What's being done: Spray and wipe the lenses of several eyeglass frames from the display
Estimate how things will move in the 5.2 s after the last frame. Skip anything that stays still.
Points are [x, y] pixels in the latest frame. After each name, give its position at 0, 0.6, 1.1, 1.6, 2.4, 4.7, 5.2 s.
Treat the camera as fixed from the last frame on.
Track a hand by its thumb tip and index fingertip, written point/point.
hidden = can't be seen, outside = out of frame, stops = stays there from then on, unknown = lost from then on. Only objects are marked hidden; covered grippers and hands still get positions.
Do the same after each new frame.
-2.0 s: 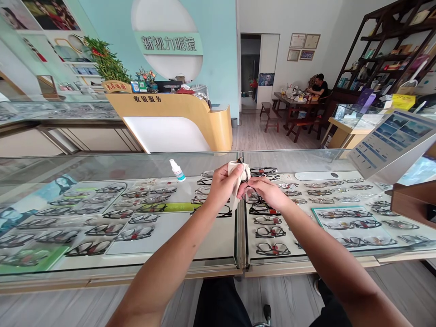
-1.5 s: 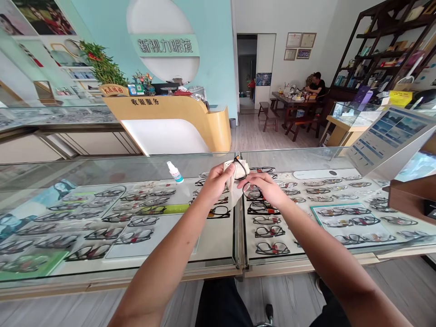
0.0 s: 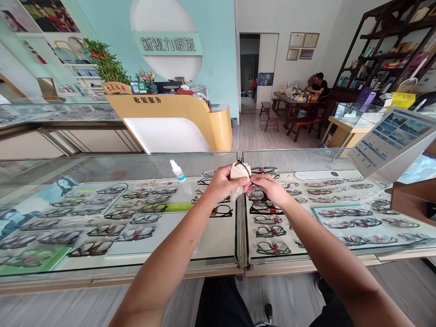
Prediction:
black-framed eyeglasses: [249, 179] [248, 177] [248, 179] [250, 177] [248, 178] [256, 166] [256, 166]
cream cleaning cloth: [238, 178] [240, 175] [237, 177] [239, 180] [238, 176] [248, 189] [247, 190]
left hand: [254, 182]/[245, 180] [254, 178]/[244, 173] [250, 171]/[241, 174] [244, 172]/[243, 172] [235, 159]/[234, 175] [248, 170]/[253, 173] [247, 169]/[252, 175]
right hand: [248, 178]/[247, 193] [249, 176]/[248, 191] [246, 180]/[243, 196] [251, 174]/[249, 191] [249, 173]/[243, 188] [260, 163]/[245, 170] [260, 163]/[247, 172]

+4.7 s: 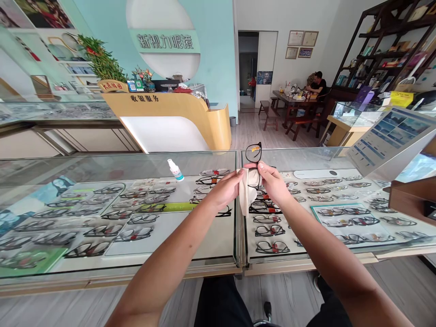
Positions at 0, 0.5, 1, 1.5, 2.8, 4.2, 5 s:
left hand: [246, 169]/[251, 172] [246, 169]/[251, 175] [246, 171]/[250, 176] [252, 172]/[251, 179] [260, 183]/[254, 181] [260, 185]/[257, 183] [256, 184]/[259, 180]

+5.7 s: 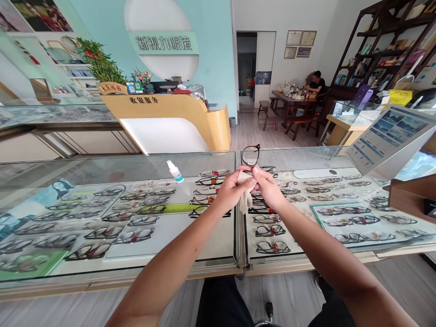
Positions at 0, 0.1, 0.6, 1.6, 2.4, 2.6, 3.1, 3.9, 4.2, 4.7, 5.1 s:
black-framed eyeglasses: [251, 167] [251, 168] [254, 166] [253, 165] [251, 170] [251, 173] [252, 178] [244, 160] [242, 115] [250, 101] [250, 103]
cream cleaning cloth: [245, 190] [245, 189] [246, 192] [179, 171] [165, 201] stops
left hand: [259, 181]/[254, 178] [256, 177]/[253, 175] [247, 170]/[253, 177] [181, 155]/[185, 159] [225, 166]/[219, 144] [244, 179]/[241, 152] [249, 180]/[243, 156] [237, 165]/[218, 145] [235, 131]/[197, 90] [243, 119]/[193, 76] [245, 121]/[204, 81]
right hand: [252, 167]/[238, 174] [252, 167]/[236, 175] [256, 162]/[244, 170] [257, 163]/[247, 174] [255, 166]/[246, 182] [254, 168]/[248, 185] [254, 172]/[252, 190] [282, 146]/[280, 164] [319, 105]/[294, 121] [264, 126]/[292, 72] [263, 123]/[284, 83]

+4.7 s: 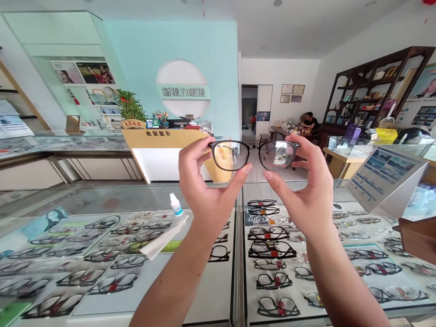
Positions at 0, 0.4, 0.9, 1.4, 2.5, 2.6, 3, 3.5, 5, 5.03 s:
left hand: [248, 166]/[212, 138] [249, 165]/[219, 138] [255, 166]/[224, 135] [254, 165]/[226, 137] [253, 165]/[229, 138] [253, 165]/[229, 138] [253, 165]/[226, 137] [257, 167]/[229, 140] [247, 164]/[222, 138] [247, 163]/[222, 138]
right hand: [266, 172]/[286, 134] [265, 168]/[282, 138] [271, 164]/[287, 133] [271, 164]/[284, 134] [268, 164]/[279, 145] [268, 165]/[278, 145] [266, 165]/[278, 146] [269, 165]/[283, 141] [271, 168]/[277, 137] [270, 168]/[276, 137]

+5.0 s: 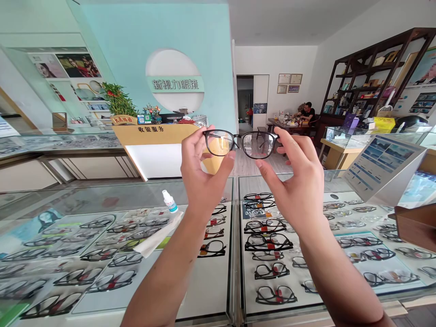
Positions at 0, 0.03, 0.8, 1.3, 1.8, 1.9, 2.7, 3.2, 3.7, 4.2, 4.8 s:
black-framed eyeglasses: [239, 143] [239, 143] [241, 144] [245, 145] [247, 145] [247, 145] [236, 141] [235, 141] [243, 144] [243, 144] [247, 147]
left hand: [237, 157]/[208, 129] [236, 156]/[209, 129] [238, 157]/[204, 130] [242, 159]/[205, 130] [247, 162]/[208, 130] [247, 163]/[207, 130] [236, 156]/[205, 128] [234, 153]/[203, 127] [245, 160]/[201, 130] [244, 163]/[202, 129] [247, 167]/[205, 132]
right hand: [262, 161]/[268, 126] [262, 161]/[267, 126] [263, 159]/[268, 127] [261, 158]/[269, 127] [262, 158]/[270, 127] [263, 158]/[271, 127] [259, 163]/[268, 119] [258, 164]/[268, 119] [263, 156]/[270, 125] [288, 142]/[277, 128] [293, 141]/[281, 131]

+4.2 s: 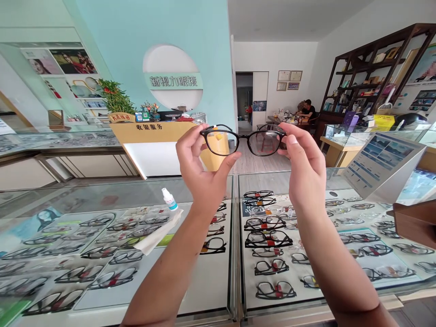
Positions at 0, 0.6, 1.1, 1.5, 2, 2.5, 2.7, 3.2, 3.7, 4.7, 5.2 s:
black-framed eyeglasses: [243, 141] [248, 144] [249, 145] [246, 144] [249, 145] [244, 147] [249, 153] [251, 156] [249, 160] [242, 149] [223, 183]
left hand: [244, 160]/[201, 126] [248, 165]/[204, 129] [249, 163]/[205, 128] [246, 165]/[212, 127] [247, 162]/[220, 132] [240, 158]/[219, 122] [245, 161]/[233, 125] [248, 164]/[233, 128] [246, 171]/[234, 131] [246, 156]/[243, 157] [222, 187]/[219, 186]
right hand: [289, 140]/[278, 125] [294, 138]/[281, 129] [293, 138]/[280, 134] [290, 140]/[272, 134] [289, 137]/[270, 137] [267, 147]/[261, 144] [258, 152]/[251, 154] [256, 152]/[253, 158] [252, 157]/[250, 168] [248, 167]/[238, 164] [250, 174]/[272, 193]

